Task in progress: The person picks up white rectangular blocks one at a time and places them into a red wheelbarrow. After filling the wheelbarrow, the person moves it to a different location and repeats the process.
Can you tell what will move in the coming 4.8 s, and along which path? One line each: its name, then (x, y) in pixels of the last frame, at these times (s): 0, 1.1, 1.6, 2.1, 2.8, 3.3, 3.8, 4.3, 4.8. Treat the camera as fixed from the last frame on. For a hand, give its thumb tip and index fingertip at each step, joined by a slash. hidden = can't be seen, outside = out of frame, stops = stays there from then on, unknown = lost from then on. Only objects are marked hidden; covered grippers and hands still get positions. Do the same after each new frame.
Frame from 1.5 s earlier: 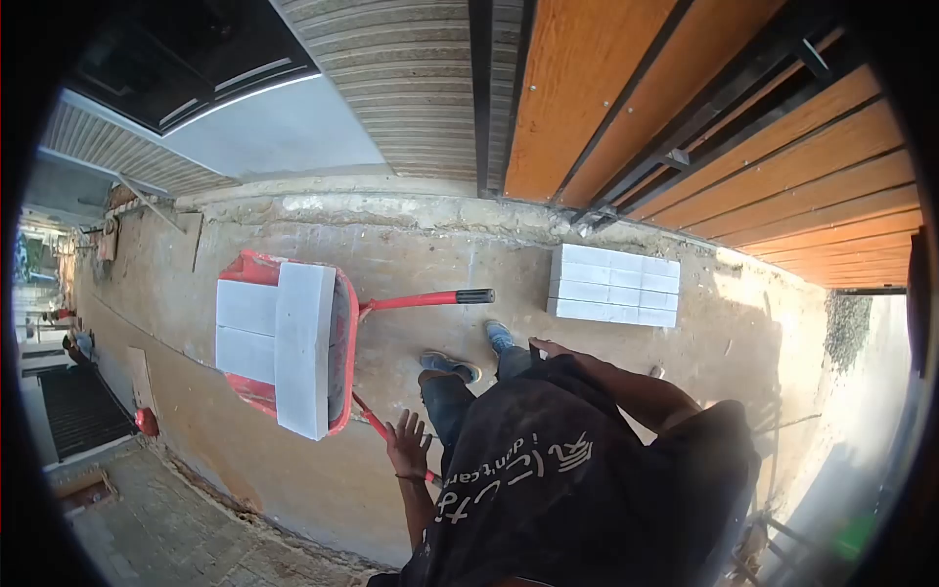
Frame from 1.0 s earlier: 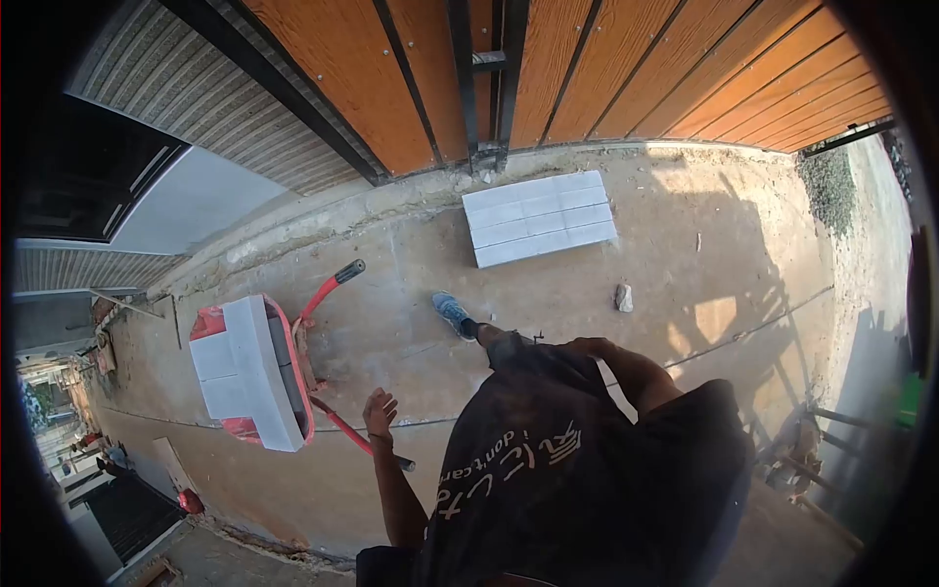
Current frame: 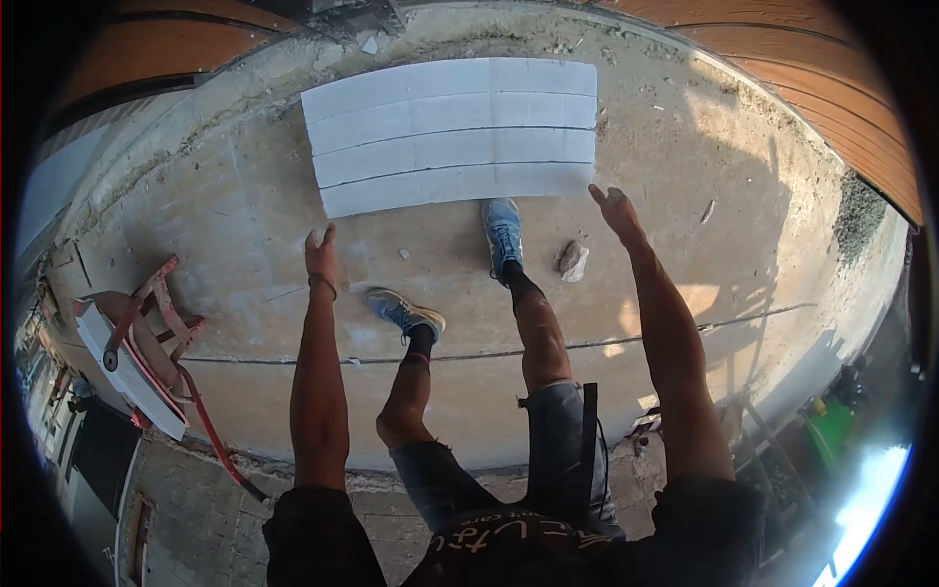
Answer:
white rectangular block: (456, 183) (451, 197) (450, 340) (442, 521) (414, 556) (294, 545) (212, 504) (163, 463) (112, 394)
left hand: (330, 224)/(315, 228) (342, 193)/(345, 198) (349, 389)/(357, 382) (456, 567)/(464, 556) (480, 585)/(478, 573) (344, 574)/(347, 564) (233, 532)/(236, 526) (172, 492)/(175, 484) (131, 448)/(135, 440)
right hand: (593, 187)/(608, 201) (575, 182)/(567, 186) (583, 294)/(577, 284) (377, 540)/(389, 509) (333, 573)/(336, 558) (238, 551)/(239, 537) (174, 513)/(177, 500) (125, 476)/(131, 465) (62, 387)/(67, 376)

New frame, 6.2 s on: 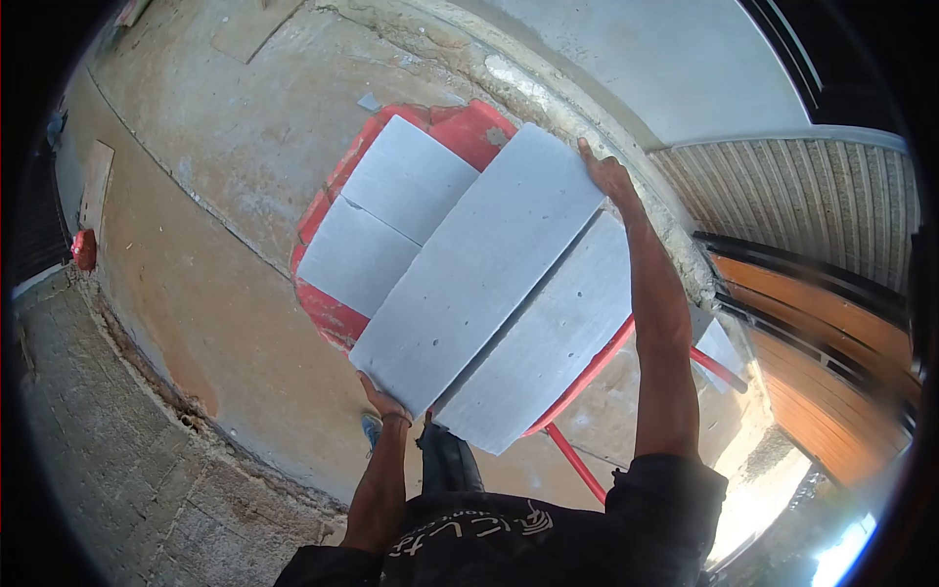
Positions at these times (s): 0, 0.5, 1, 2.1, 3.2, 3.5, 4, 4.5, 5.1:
white rectangular block: (698, 357) (698, 357) (698, 357) (698, 357) (698, 357) (698, 365) (699, 366) (693, 373) (718, 443)
left hand: (358, 372)/(378, 358) (350, 363)/(366, 356) (371, 505)/(362, 486) (615, 545)/(610, 533) (728, 371)/(718, 367) (711, 339)/(697, 334) (713, 343)/(699, 344) (701, 349)/(691, 351) (716, 461)/(706, 461)
right hand: (583, 143)/(607, 166) (585, 137)/(599, 155) (557, 465)/(559, 430) (607, 556)/(600, 555) (737, 418)/(733, 419) (737, 385)/(730, 388) (734, 384)/(728, 388) (729, 388)/(720, 388) (757, 436)/(750, 434)

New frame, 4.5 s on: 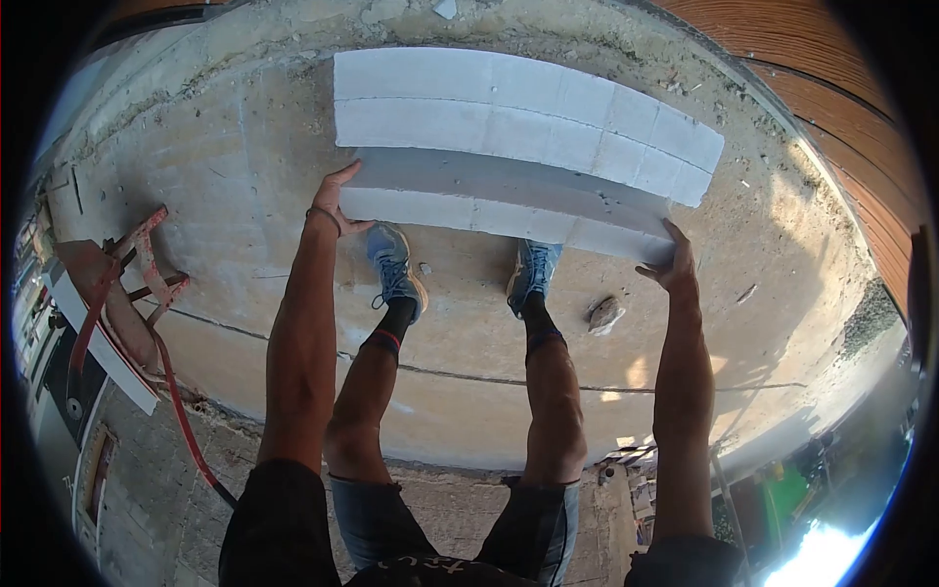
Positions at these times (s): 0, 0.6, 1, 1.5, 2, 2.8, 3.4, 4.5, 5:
white rectangular block: (506, 203) (483, 474) (437, 560) (394, 564) (347, 557) (171, 465) (88, 381) (72, 324) (72, 324)
left hand: (356, 161)/(365, 175) (320, 544)/(332, 524) outside/(415, 585) outside outside (199, 504)/(204, 497) (110, 428)/(114, 420) (111, 412)/(123, 407) (136, 453)/(142, 445)
right hand: (669, 226)/(658, 223) (714, 503)/(696, 472) outside (314, 586)/(316, 569) (265, 559)/(268, 547) (121, 464)/(124, 453) (45, 376)/(45, 362) unknown

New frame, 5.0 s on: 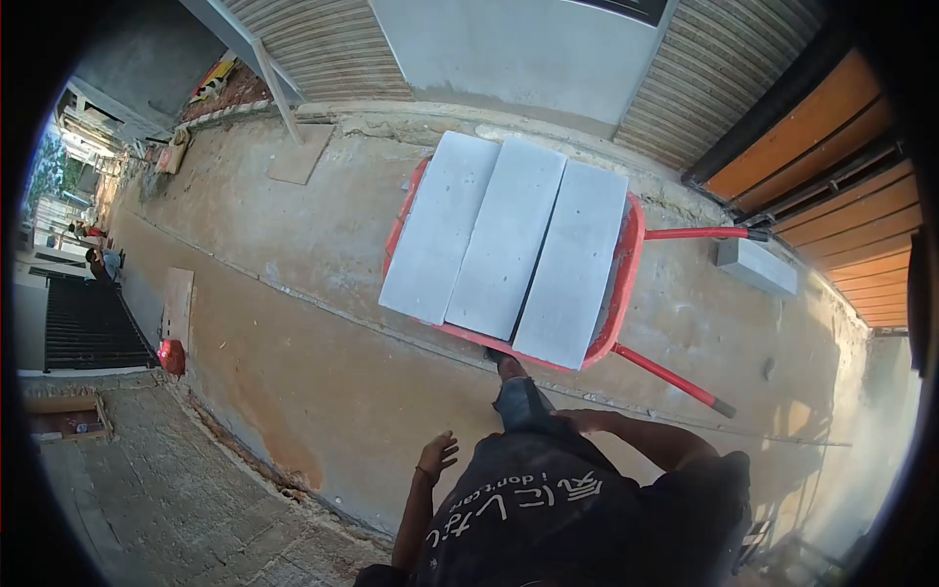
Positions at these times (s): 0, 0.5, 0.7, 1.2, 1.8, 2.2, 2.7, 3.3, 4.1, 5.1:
white rectangular block: (754, 270) (754, 270) (754, 270) (754, 270) (754, 270) (754, 270) (759, 280) (759, 295) (801, 379) (687, 289)
left hand: (441, 432)/(444, 431) (538, 454)/(527, 446) (607, 457)/(597, 443) (778, 440)/(765, 419) (811, 299)/(797, 303) (765, 244)/(754, 249) (745, 249)/(734, 252) (748, 273)/(741, 281) (809, 458)/(799, 459) (712, 414)/(701, 408)
right hand: (556, 416)/(558, 422) (674, 475)/(658, 486) (705, 488)/(691, 497) (797, 432)/(791, 434) (833, 360)/(832, 368) (811, 287)/(812, 293) (799, 276)/(795, 284) (801, 295)/(796, 301) (834, 299)/(829, 299) (713, 167)/(709, 171)

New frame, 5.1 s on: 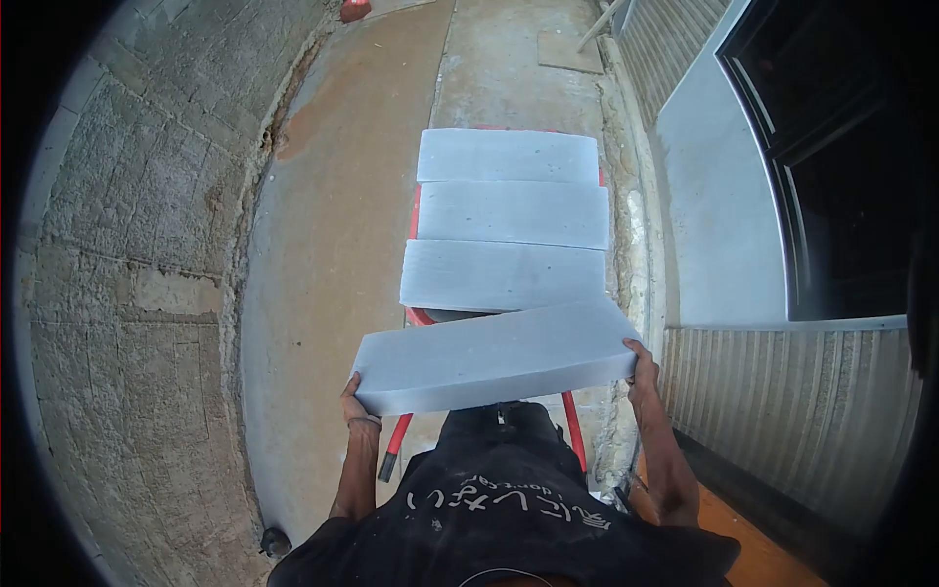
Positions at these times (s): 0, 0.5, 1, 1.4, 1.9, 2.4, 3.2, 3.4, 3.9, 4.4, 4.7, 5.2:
white rectangular block: (494, 357) (468, 230) (437, 212) (440, 207) (446, 223) stops
white rectangular block: (588, 516) (588, 516) (588, 516) (588, 516) (588, 516) (588, 516) (588, 516) (588, 516) (588, 516) (584, 520) (557, 530) (475, 569)
left hand: (357, 380)/(366, 376) (414, 338)/(433, 332) (420, 296)/(443, 298) (424, 288)/(442, 293) (446, 333)/(450, 344) (473, 469)/(471, 448) (456, 562)/(459, 552) (498, 554)/(494, 549) (616, 496)/(605, 481) (610, 493)/(601, 488) (568, 497)/(560, 492) (394, 567)/(390, 561)
right hand: (628, 341)/(628, 350) (474, 117)/(490, 121) (438, 113)/(444, 118) (462, 110)/(473, 108) (569, 203)/(570, 204) (629, 489)/(629, 488) outside outside (594, 574)/(583, 573) (593, 567)/(584, 562) (579, 580)/(571, 575) outside

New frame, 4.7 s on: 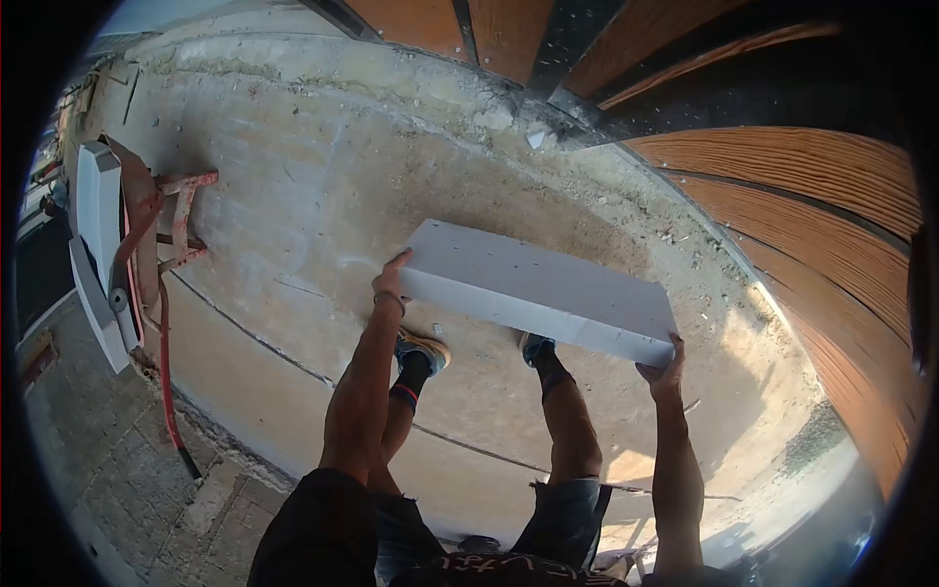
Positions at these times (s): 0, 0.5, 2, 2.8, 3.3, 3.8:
red wheelbarrow: (129, 235) (129, 235) (129, 235) (129, 235) (129, 235) (64, 278)
white rectangular block: (537, 291) (360, 522) (82, 258) (83, 238) stops
left hand: (406, 252)/(405, 258) (270, 580)/(287, 573) (67, 346)/(77, 315) (88, 413)/(105, 391) (193, 514)/(215, 511) (180, 461)/(186, 462)
right hand: (678, 335)/(662, 331) outside/(370, 563) (39, 264)/(49, 251) unknown

